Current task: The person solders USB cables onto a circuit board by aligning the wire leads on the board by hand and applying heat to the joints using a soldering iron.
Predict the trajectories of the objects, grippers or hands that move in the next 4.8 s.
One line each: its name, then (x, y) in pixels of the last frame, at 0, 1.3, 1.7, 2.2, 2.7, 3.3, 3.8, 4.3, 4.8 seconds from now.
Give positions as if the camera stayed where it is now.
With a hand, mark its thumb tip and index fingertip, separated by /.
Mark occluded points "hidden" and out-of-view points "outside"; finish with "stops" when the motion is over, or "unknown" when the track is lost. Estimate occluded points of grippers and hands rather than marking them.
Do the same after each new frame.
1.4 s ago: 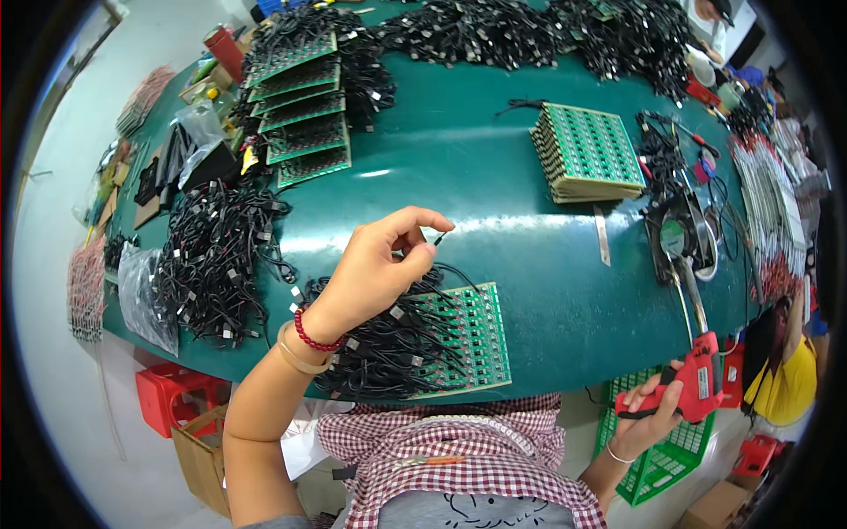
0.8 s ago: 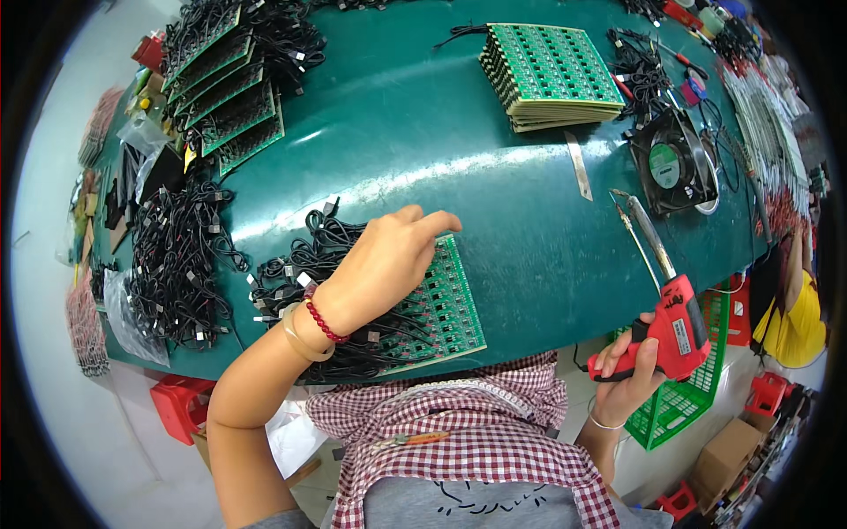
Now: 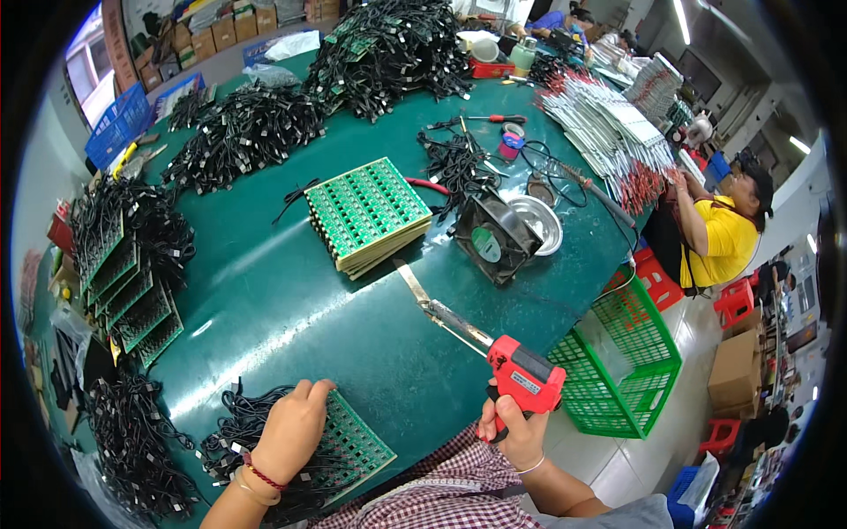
red soldering gun: (510, 360) (458, 406) (448, 413) (450, 420) (458, 416) (452, 425) (452, 431) (453, 432) (459, 411)
left hand: (319, 405)/(330, 388) (329, 402)/(325, 400) (328, 403)/(322, 402) (332, 404)/(323, 403) (331, 404)/(322, 403) (333, 405)/(327, 405) stops
right hand: (502, 397)/(497, 379) (462, 441)/(458, 432) (452, 449)/(449, 431) (452, 459)/(451, 447) (458, 453)/(456, 450) (454, 460)/(455, 458) (452, 467)/(453, 465) (451, 466)/(455, 464) (462, 444)/(458, 427)

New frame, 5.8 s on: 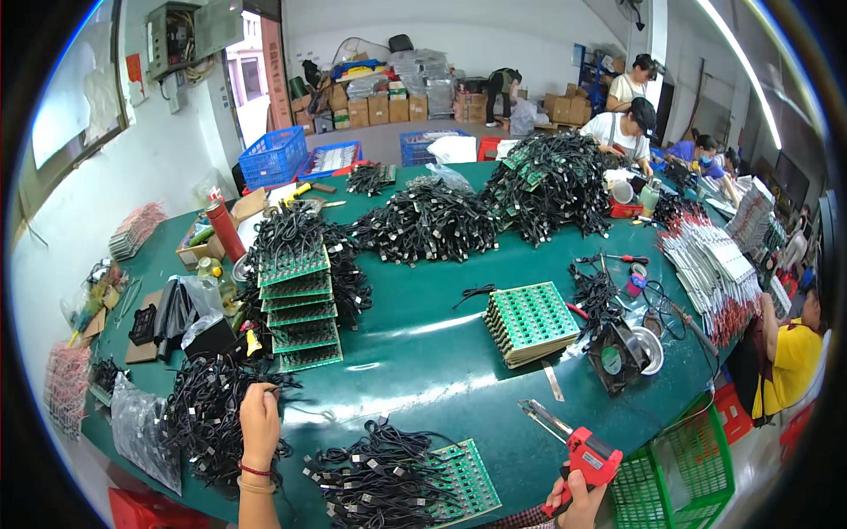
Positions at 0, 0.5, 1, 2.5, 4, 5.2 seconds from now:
red soldering gun: (582, 446) (591, 446) (584, 443) (576, 446) (595, 442) (551, 489)
black USB cable: (279, 389) (351, 402) (315, 387) (396, 467) (392, 452) (395, 458)
left hand: (267, 395)/(272, 392) (340, 419)/(340, 404) (327, 396)/(322, 385) (458, 473)/(463, 462) (440, 466)/(460, 452) (458, 466)/(458, 462)
right hand: (570, 472)/(581, 455) (580, 471)/(584, 459) (580, 466)/(570, 460) (571, 471)/(560, 464) (591, 465)/(577, 460) (547, 514)/(541, 510)

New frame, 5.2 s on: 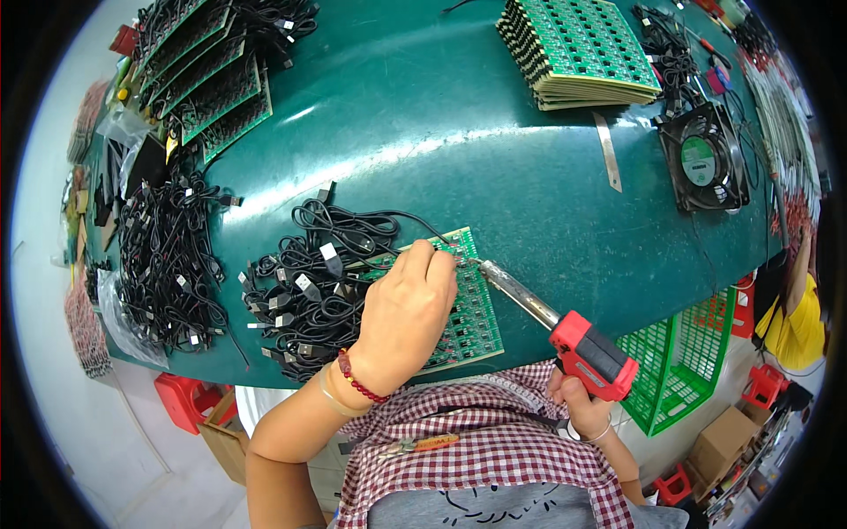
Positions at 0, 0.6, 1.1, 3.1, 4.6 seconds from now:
red soldering gun: (574, 337) (613, 325) (602, 334) (575, 342) (564, 350)
left hand: (447, 275)/(445, 270) (421, 283)/(470, 260) (434, 284)/(446, 271) unknown
right hand: (560, 382)/(555, 363) (600, 372)/(591, 342) (592, 378)/(582, 352) (550, 387)/(550, 372) (554, 389)/(542, 388)

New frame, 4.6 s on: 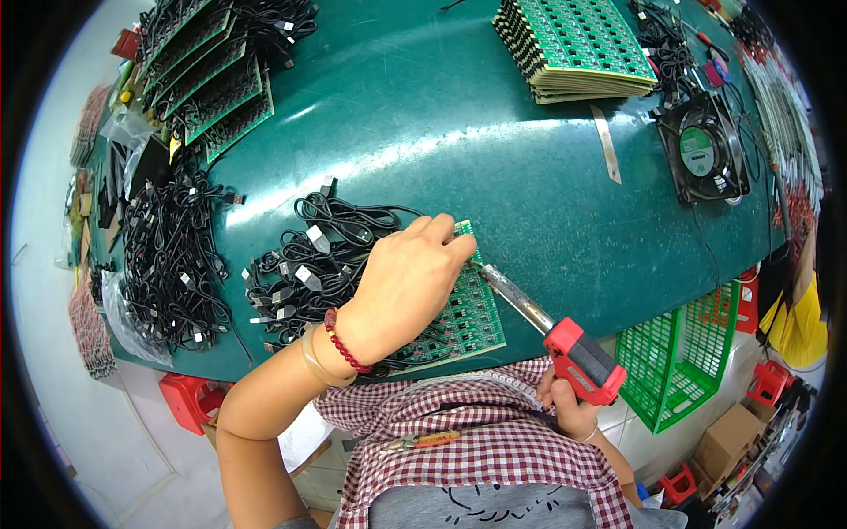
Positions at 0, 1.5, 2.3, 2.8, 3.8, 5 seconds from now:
red soldering gun: (566, 344) (567, 345) (608, 336) (647, 315) (657, 312) (630, 324)
black USB cable: hidden hidden hidden hidden (265, 184) (354, 286)
left hand: (456, 262)/(452, 256) (459, 258)/(452, 257) (455, 262)/(454, 256) (245, 169)/(238, 157) (270, 170)/(275, 127) (448, 300)/(462, 286)
right hand: (557, 383)/(545, 383) (548, 384)/(543, 385) (587, 379)/(582, 342) (629, 350)/(623, 321) (635, 349)/(629, 318) (611, 369)/(602, 335)

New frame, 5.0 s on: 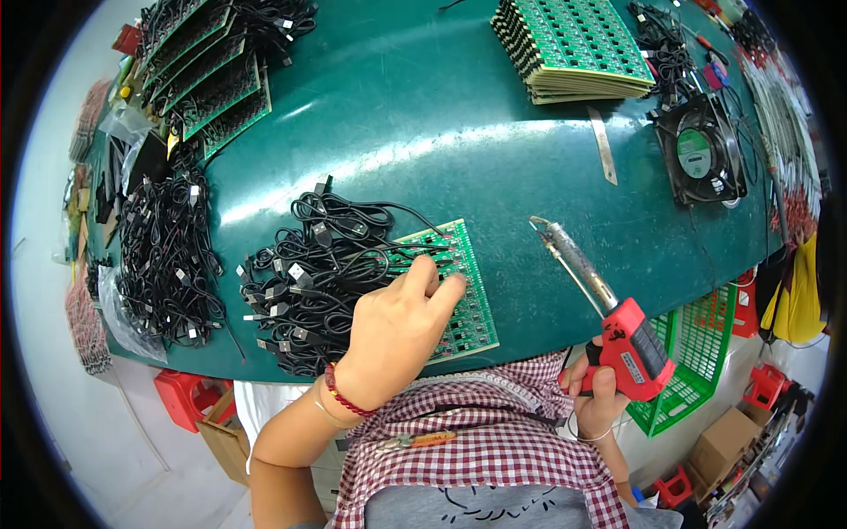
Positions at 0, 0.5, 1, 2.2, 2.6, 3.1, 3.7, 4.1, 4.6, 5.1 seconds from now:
red soldering gun: (625, 325) (612, 325) (614, 325) (575, 348) (579, 348) (587, 346) (758, 258) (722, 342) (569, 353) (560, 360)
left hand: (441, 299)/(455, 285) (441, 296)/(475, 269) (445, 302)/(478, 280) (445, 275)/(441, 273) unknown
right hand: (605, 371)/(596, 337) (595, 373)/(588, 338) (598, 372)/(584, 342) (550, 390)/(552, 380) (554, 390)/(553, 383) (562, 387)/(557, 381) (743, 276)/(739, 272) (692, 367)/(696, 332) (555, 397)/(546, 385) (544, 398)/(537, 398)

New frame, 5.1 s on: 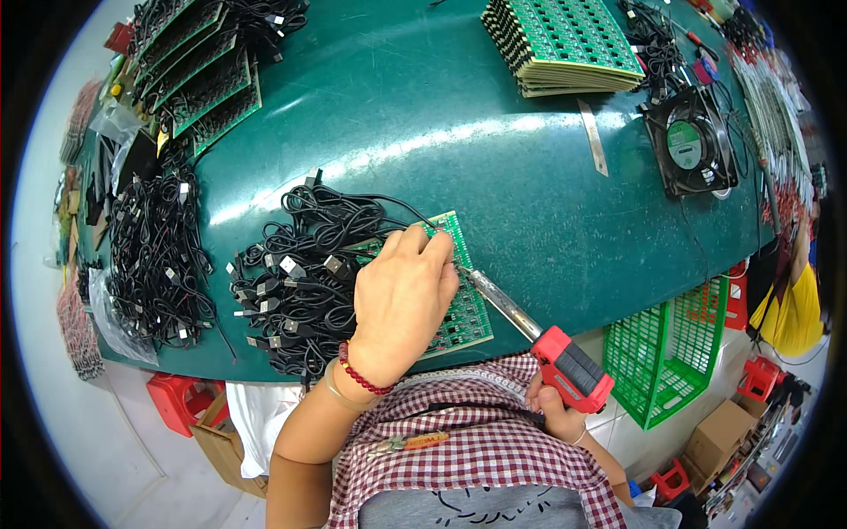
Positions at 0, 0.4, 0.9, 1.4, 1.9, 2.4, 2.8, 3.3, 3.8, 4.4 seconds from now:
red soldering gun: (555, 352) (560, 349) (628, 322) (624, 316) (634, 316) (629, 314) (637, 312) (643, 310) (644, 305) (654, 301)
black USB cable: hidden hidden hidden (253, 227) (242, 180) (247, 205) (278, 206) (274, 210) (283, 229) (270, 231)
left hand: (442, 265)/(440, 262) (442, 263)/(438, 259) (238, 204)/(235, 190) (240, 219)/(253, 203) (228, 136)/(230, 136) (230, 147)/(226, 120) (284, 173)/(285, 158) (264, 189)/(281, 178) (276, 185)/(282, 190) (229, 220)/(233, 213)
right hand: (540, 390)/(532, 391) (539, 391)/(533, 388) (610, 361)/(604, 330) (608, 355)/(603, 323) (617, 354)/(611, 324) (610, 355)/(604, 322) (616, 352)/(610, 322) (626, 350)/(615, 321) (625, 345)/(614, 315) (637, 341)/(625, 312)

